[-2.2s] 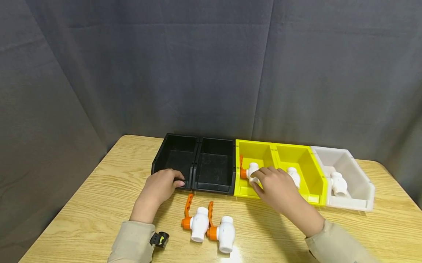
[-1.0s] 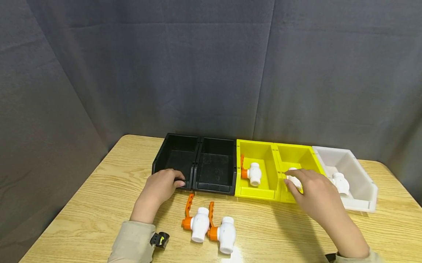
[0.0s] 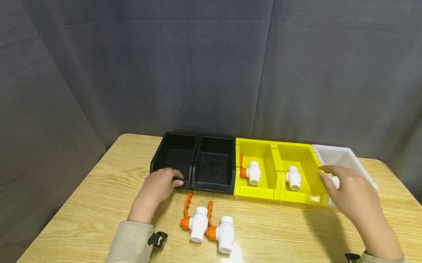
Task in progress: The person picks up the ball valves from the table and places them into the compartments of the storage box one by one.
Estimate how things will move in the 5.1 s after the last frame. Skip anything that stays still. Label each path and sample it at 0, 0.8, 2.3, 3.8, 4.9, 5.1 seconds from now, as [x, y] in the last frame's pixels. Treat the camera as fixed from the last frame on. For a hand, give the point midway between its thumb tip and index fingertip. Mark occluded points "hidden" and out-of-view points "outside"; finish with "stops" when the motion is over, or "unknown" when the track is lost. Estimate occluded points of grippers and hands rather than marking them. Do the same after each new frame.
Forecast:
right hand: [315, 170] [331, 171] [328, 194] stops

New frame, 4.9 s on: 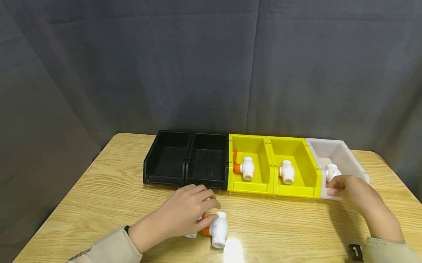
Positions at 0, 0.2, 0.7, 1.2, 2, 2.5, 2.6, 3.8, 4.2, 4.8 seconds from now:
white ball valve with orange handle: [218, 230] [218, 230] [218, 230] [218, 232] [219, 231] [220, 233] [220, 232] [213, 213] [212, 204] [211, 190]
left hand: [219, 208] [223, 214] [231, 228] [230, 234] [229, 235] [229, 236] [229, 236] [221, 217] [220, 209] [219, 196]

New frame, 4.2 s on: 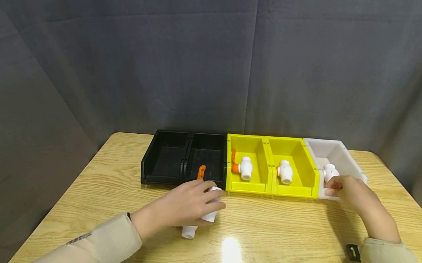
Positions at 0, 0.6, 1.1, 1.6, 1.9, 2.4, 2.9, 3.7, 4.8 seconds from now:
white ball valve with orange handle: [210, 204] [209, 190] [208, 179] [208, 173] [208, 170] [208, 165] [210, 161] [211, 165] [208, 166]
left hand: [218, 209] [217, 196] [215, 185] [216, 178] [216, 175] [216, 171] [218, 166] [217, 170] [217, 167]

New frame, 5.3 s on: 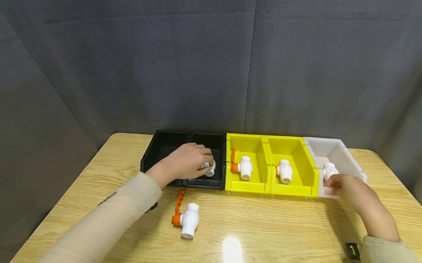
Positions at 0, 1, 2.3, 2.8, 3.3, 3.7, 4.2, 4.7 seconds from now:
white ball valve with orange handle: [188, 220] [188, 220] [188, 220] [189, 222] [189, 222] [188, 223] [183, 223] [173, 210]
left hand: [211, 167] [196, 185] [205, 222] [204, 225] [202, 224] [200, 224] [194, 226] [182, 214]

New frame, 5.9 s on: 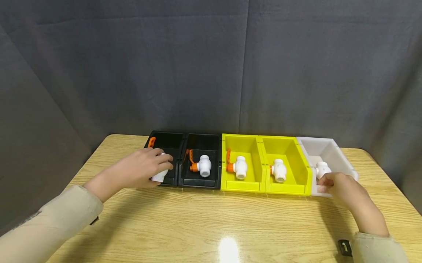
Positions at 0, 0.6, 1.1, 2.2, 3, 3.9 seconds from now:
white ball valve with orange handle: [159, 169] [159, 159] [161, 159] [168, 163] stops
left hand: [169, 172] [170, 164] [171, 163] [175, 165] stops

